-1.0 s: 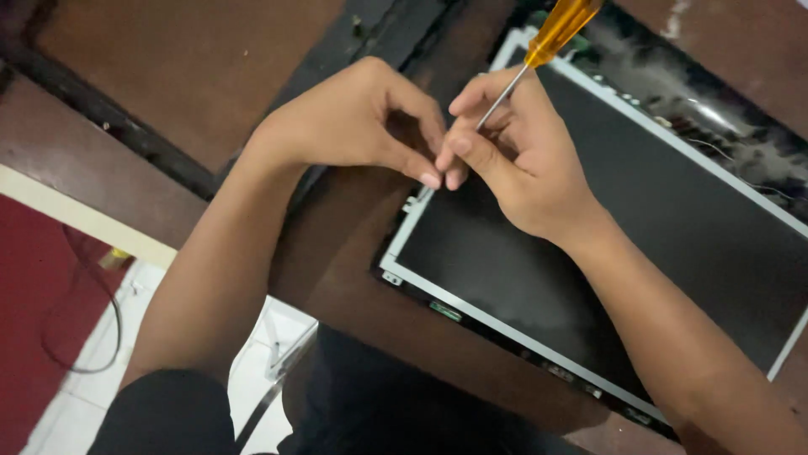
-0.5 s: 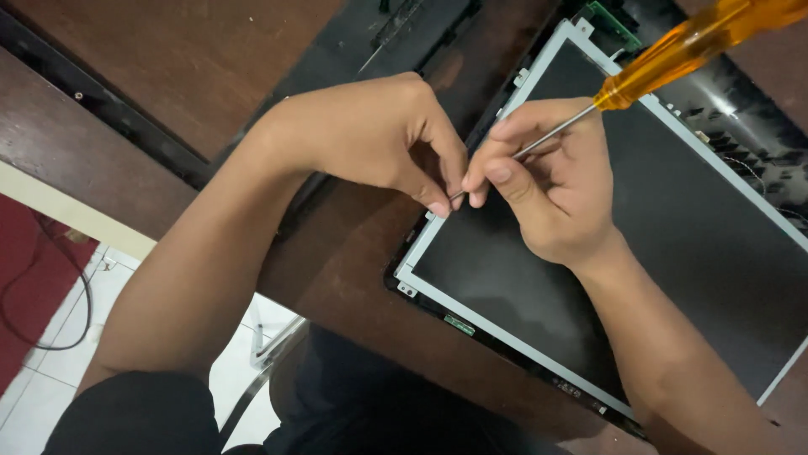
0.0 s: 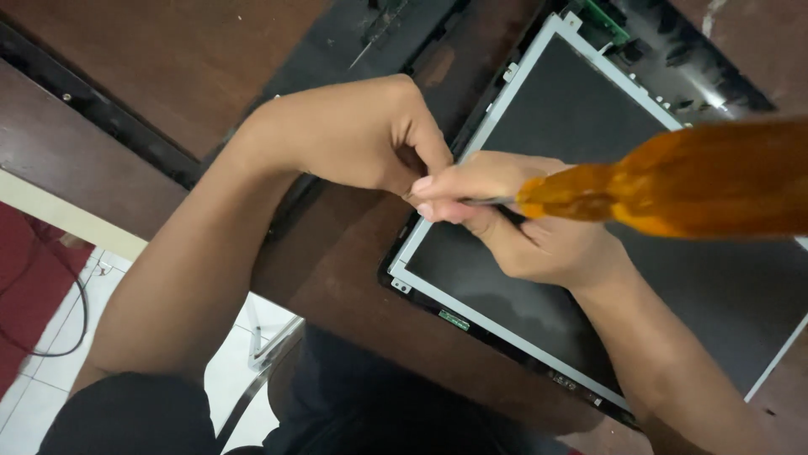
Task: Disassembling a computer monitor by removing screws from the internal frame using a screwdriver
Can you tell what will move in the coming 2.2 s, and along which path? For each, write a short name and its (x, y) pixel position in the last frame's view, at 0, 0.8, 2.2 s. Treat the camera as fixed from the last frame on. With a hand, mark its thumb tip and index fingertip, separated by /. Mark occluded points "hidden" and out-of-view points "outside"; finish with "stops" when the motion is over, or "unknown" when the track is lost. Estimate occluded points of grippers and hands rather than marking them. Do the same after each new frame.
screwdriver with orange handle: (562, 195) (510, 169) (562, 190)
left hand: (438, 217)/(455, 216) (442, 240)/(437, 217) (442, 230)/(467, 220)
right hand: (441, 203)/(427, 187) (441, 213)/(436, 179) (475, 215)/(445, 171)

